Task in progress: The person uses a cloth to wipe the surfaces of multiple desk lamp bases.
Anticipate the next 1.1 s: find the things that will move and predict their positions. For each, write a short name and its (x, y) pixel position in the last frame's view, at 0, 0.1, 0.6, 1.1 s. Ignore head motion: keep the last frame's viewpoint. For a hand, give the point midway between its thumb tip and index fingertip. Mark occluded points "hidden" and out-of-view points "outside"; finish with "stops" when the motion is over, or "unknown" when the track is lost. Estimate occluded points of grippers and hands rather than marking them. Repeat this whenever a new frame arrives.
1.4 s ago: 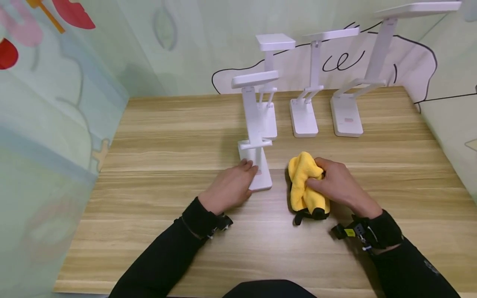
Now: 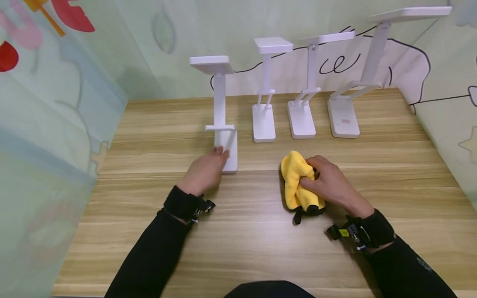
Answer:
white desk lamp: (221, 123) (220, 118) (219, 101) (216, 95)
yellow cloth with black trim: (300, 183) (299, 183) (299, 182) (304, 163)
left hand: (228, 159) (228, 156) (227, 141) (225, 135)
right hand: (305, 173) (304, 173) (304, 172) (310, 154)

